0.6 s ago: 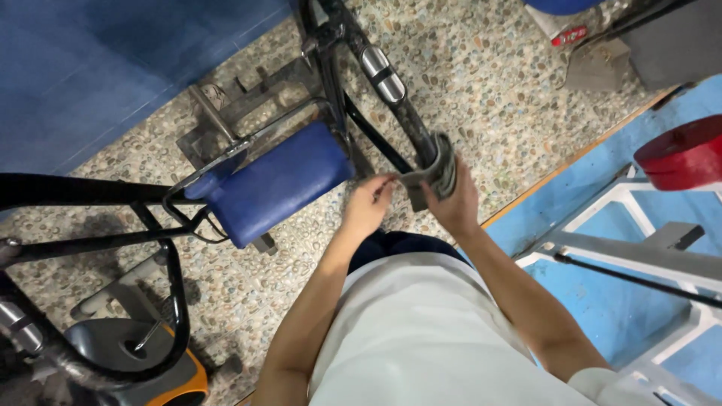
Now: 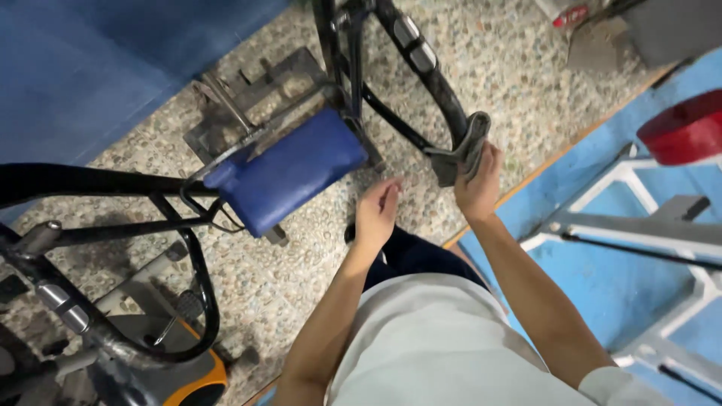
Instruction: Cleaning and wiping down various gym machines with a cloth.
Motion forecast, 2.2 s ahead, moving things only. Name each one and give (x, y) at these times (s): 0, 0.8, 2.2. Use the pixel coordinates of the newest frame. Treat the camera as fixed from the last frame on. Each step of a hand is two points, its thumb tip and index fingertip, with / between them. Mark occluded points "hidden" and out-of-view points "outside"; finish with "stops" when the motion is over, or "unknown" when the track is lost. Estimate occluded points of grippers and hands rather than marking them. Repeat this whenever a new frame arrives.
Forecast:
grey cleaning cloth: (465, 152) (424, 150) (421, 170)
left hand: (395, 190)/(403, 181) (427, 173)/(428, 155) (411, 175)/(393, 165)
right hand: (460, 160)/(482, 140) (455, 152)/(466, 123) (451, 171)/(428, 173)

